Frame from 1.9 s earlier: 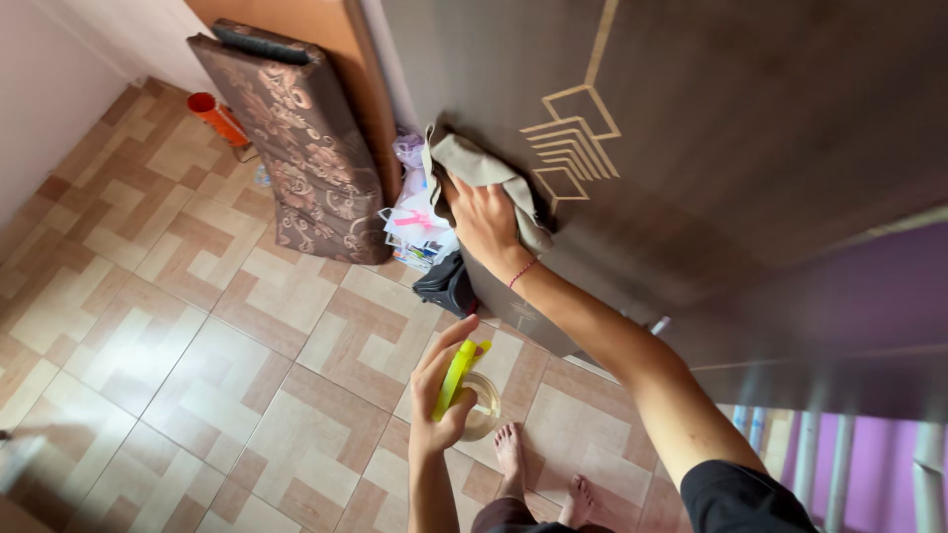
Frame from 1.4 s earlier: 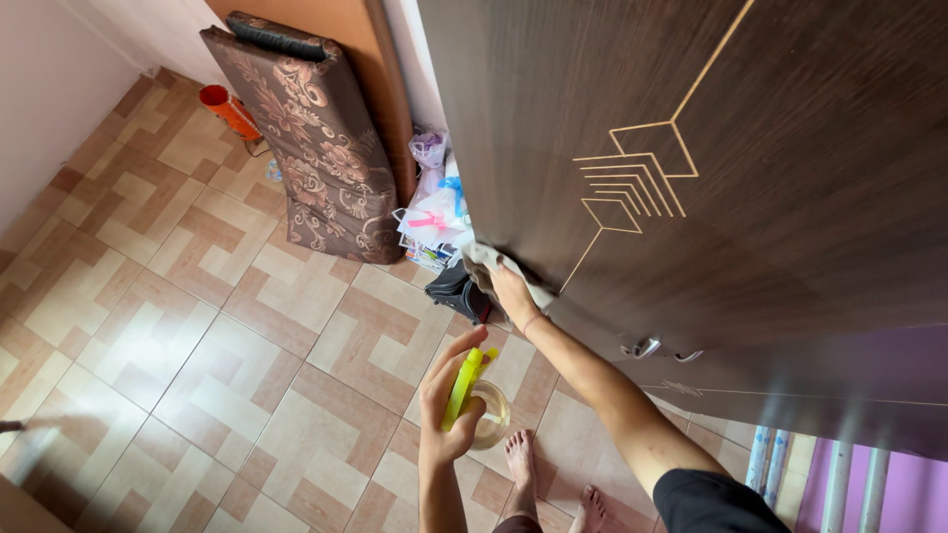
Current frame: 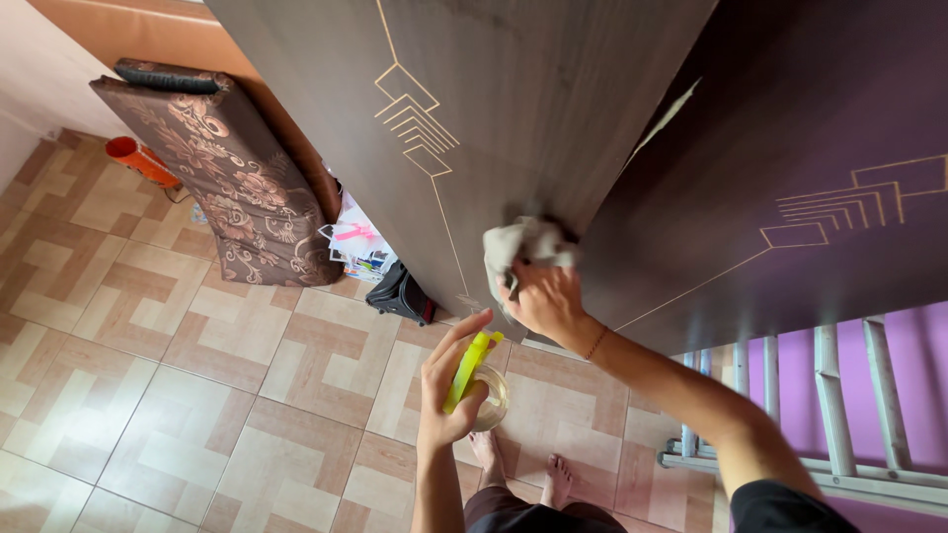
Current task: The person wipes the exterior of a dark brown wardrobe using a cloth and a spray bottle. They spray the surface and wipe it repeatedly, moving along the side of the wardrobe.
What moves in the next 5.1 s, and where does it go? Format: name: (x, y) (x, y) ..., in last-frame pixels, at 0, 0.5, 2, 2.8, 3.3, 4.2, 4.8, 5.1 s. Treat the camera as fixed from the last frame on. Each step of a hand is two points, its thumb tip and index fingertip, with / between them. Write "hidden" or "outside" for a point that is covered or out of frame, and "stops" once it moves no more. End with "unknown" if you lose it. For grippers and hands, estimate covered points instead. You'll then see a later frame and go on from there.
grey-beige cleaning cloth: (521, 249) (568, 258) (445, 383) (343, 397) (301, 310) (300, 298) (322, 192) (173, 210)
clear spray bottle with yellow trigger: (477, 383) (495, 391) (426, 495) (310, 520) (276, 498) (284, 483) (273, 477) (241, 511)
dark brown left wardrobe door: (459, 148) (476, 158) (298, 356) (100, 397) (104, 393) (52, 349) (57, 348) outside
left hand: (475, 391)/(488, 349) (495, 399)/(509, 349) (431, 503)/(420, 441) (314, 517)/(291, 471) (277, 489)/(249, 447) (290, 477)/(243, 436) (282, 474)/(240, 439) (255, 511)/(208, 478)
right hand: (502, 281)/(506, 264) (535, 263)/(571, 233) (461, 399)/(440, 378) (355, 418)/(338, 392) (287, 367)/(292, 298) (293, 364)/(283, 326) (295, 243)/(299, 180) (193, 311)/(194, 202)

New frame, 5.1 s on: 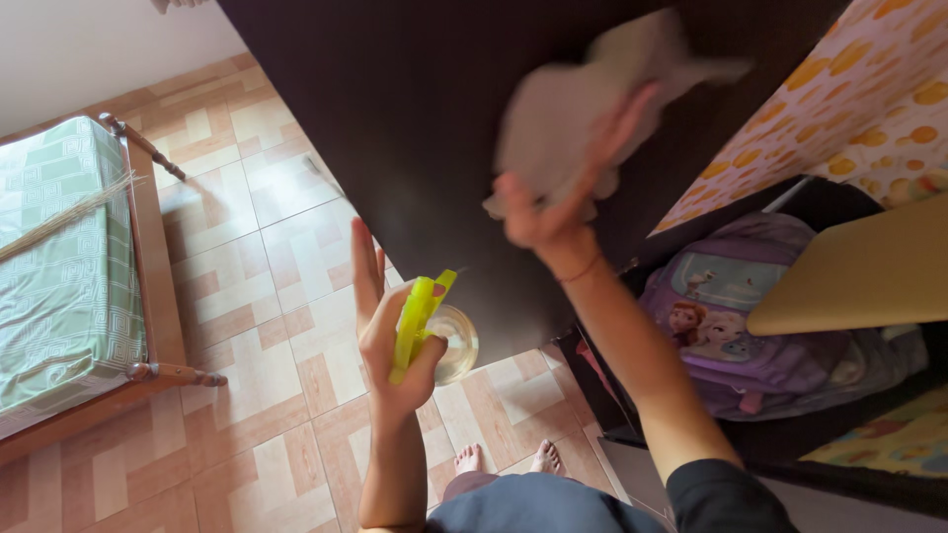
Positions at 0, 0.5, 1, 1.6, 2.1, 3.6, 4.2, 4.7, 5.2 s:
grey-beige cleaning cloth: (585, 111) (562, 203) (498, 126) (484, 265) (494, 275) hidden (522, 213) (509, 301) (549, 245)
clear spray bottle with yellow trigger: (431, 332) (399, 336) (381, 356) (364, 359) (370, 372) (418, 365) (411, 377) (424, 370) (431, 359)
dark brown left wardrobe door: (474, 148) (495, 157) (493, 219) (541, 172) (557, 168) (542, 171) (501, 159) (483, 150) (452, 140)
left hand: (434, 340)/(438, 292) (412, 328)/(422, 282) (387, 361)/(416, 315) (369, 362)/(385, 316) (374, 372)/(387, 321) (431, 360)/(446, 326) (414, 384)/(446, 338) (426, 374)/(452, 331) (433, 365)/(459, 326)
right hand: (514, 181)/(606, 118) (514, 245)/(543, 205) (451, 186)/(515, 108) (445, 313)/(440, 283) (448, 302)/(474, 268) (451, 339)/(464, 320) (479, 236)/(555, 208) (475, 301)/(540, 287) (531, 257)/(540, 235)

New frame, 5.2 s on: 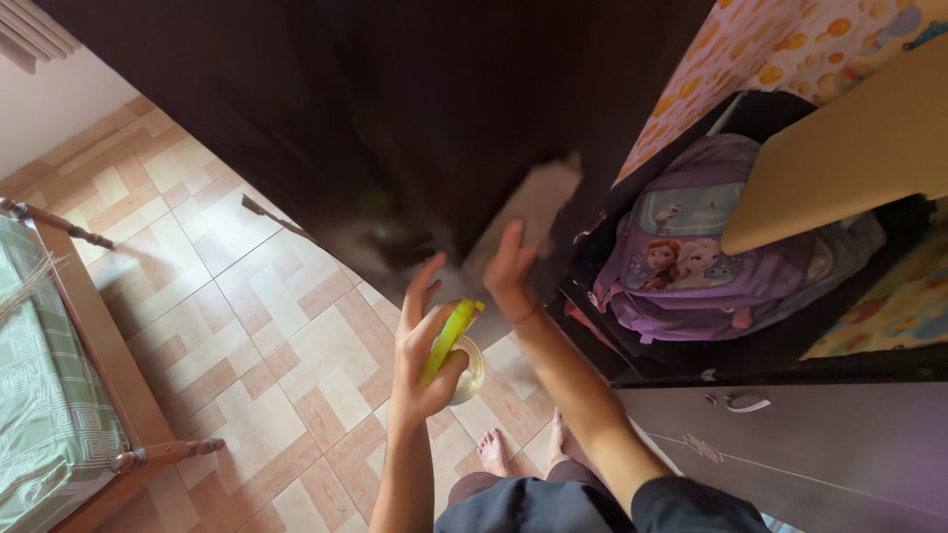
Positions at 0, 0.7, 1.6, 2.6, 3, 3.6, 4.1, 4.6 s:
grey-beige cleaning cloth: (530, 209) (532, 244) (586, 99) (540, 263) (489, 250) (474, 228) (490, 293) (498, 226)
clear spray bottle with yellow trigger: (455, 352) (487, 338) (509, 325) (486, 333) (438, 363) (391, 353) (408, 362) (421, 380)
dark brown left wardrobe door: (407, 126) (394, 116) (375, 116) (386, 121) (419, 127) (463, 157) (463, 149) (483, 155)
left hand: (458, 358)/(473, 311) (491, 342)/(513, 297) (509, 329)/(537, 288) (487, 337)/(510, 296) (441, 374)/(449, 326) (392, 368)/(417, 314) (408, 382)/(437, 333) (413, 403)/(451, 354)
right hand: (517, 225)/(518, 202) (502, 253)/(555, 241) (502, 152)/(543, 110) (512, 277)/(556, 262) (440, 288)/(460, 267) (416, 265)/(449, 230) (446, 318)/(449, 306) (443, 272)/(471, 233)

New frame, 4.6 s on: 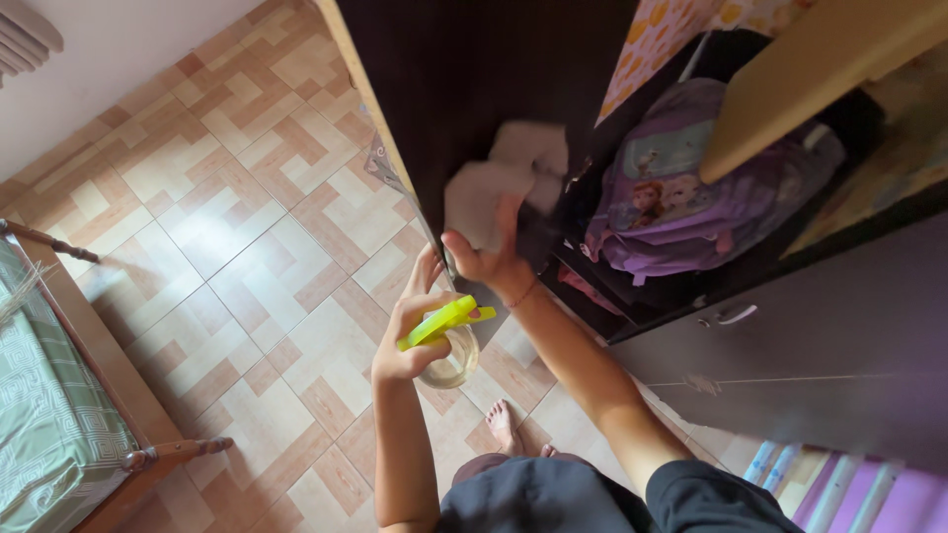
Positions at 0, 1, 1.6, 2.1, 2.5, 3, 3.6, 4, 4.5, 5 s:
grey-beige cleaning cloth: (501, 185) (625, 296) (628, 285) (664, 279) (629, 296) (575, 340) (416, 358) (351, 355) (305, 328) (326, 273)
clear spray bottle with yellow trigger: (443, 336) (602, 361) (626, 367) (601, 365) (587, 372) (522, 395) (345, 406) (279, 403) (236, 393) (257, 336)
dark brown left wardrobe door: (481, 111) (623, 143) (625, 130) (661, 144) (600, 231) stops
left hand: (438, 359)/(470, 308) (598, 371)/(646, 352) (618, 380)/(663, 355) (598, 377)/(640, 347) (587, 385)/(624, 353) (520, 406)/(550, 361) (353, 412)/(365, 363) (286, 403)/(294, 357) (243, 394)/(243, 350) (256, 346)/(263, 303)
right hand: (449, 237)/(474, 194) (636, 295)/(625, 276) (637, 306)/(624, 289) (669, 288)/(665, 258) (658, 296)/(636, 279) (599, 324)/(567, 318) (455, 332)/(435, 345) (385, 328)/(379, 340) (354, 317)/(354, 304) (374, 247)/(372, 238)

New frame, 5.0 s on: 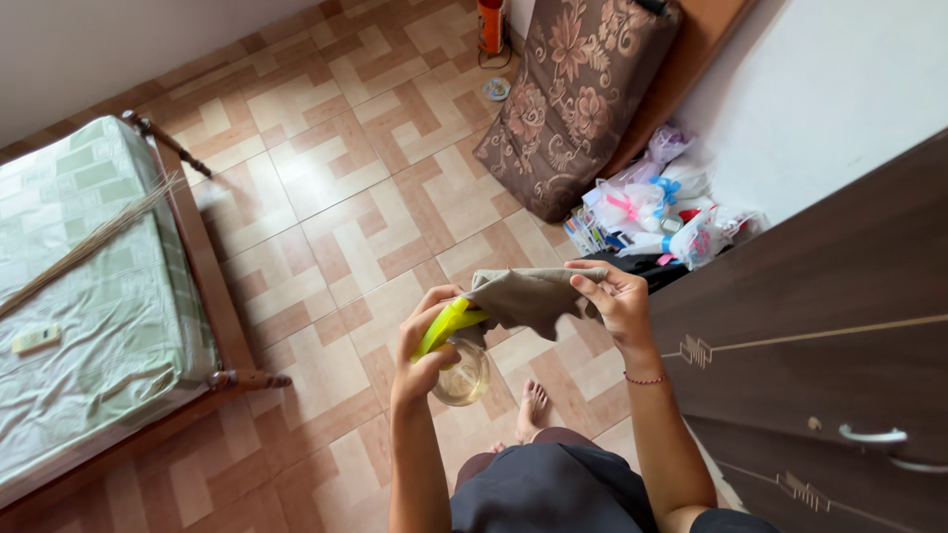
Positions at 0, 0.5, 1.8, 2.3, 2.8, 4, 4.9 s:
grey-beige cleaning cloth: (527, 298) (529, 226) (541, 116) (586, 97) (640, 64) (757, 24) (764, 15)
clear spray bottle with yellow trigger: (453, 349) (500, 272) (464, 103) (511, 81) (599, 63) (706, 37) (721, 46)
left hand: (450, 360)/(466, 315) (492, 285)/(508, 237) (461, 102)/(483, 79) (511, 81)/(534, 62) (593, 67)/(629, 51) (703, 45)/(752, 35) (726, 48)/(779, 30)
right hand: (576, 280)/(571, 267) (587, 242)/(590, 223) (569, 149)/(575, 147) (638, 113)/(643, 113) (658, 91)/(658, 87) (703, 57)/(755, 42) (695, 63)/(769, 47)

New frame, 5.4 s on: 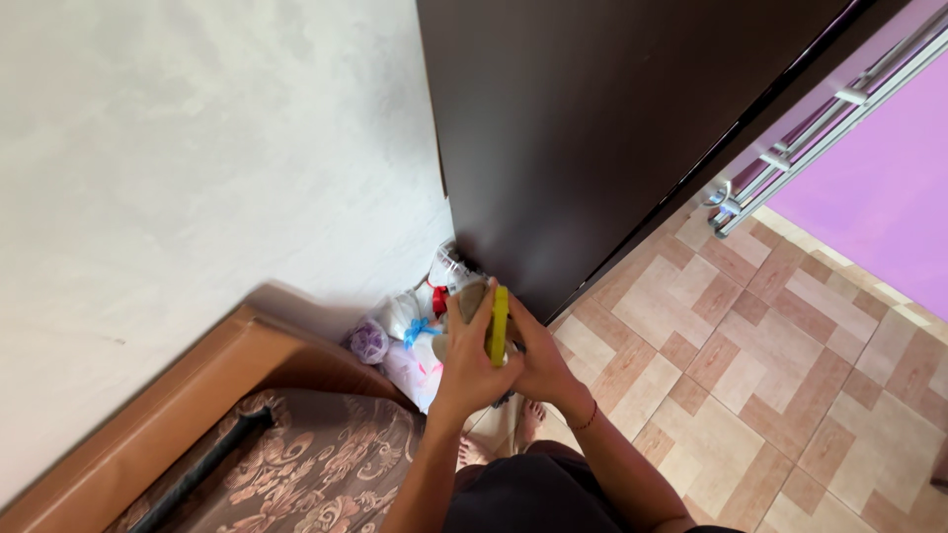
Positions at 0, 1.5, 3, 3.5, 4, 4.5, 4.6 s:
grey-beige cleaning cloth: (467, 303) (485, 263) (347, 70) outside (448, 69) (463, 170) (453, 137)
clear spray bottle with yellow trigger: (499, 338) (587, 284) (521, 222) (514, 228) (531, 220) stops
left hand: (515, 353)/(495, 278) (469, 256)/(457, 233) (327, 88)/(348, 51) (476, 26)/outside (477, 104)/(460, 53) (472, 179)/(457, 146) (462, 141)/(454, 107)
right hand: (482, 358)/(494, 288) (585, 278)/(583, 242) (523, 225)/(511, 195) (515, 229)/(502, 200) (531, 221)/(518, 193) stops

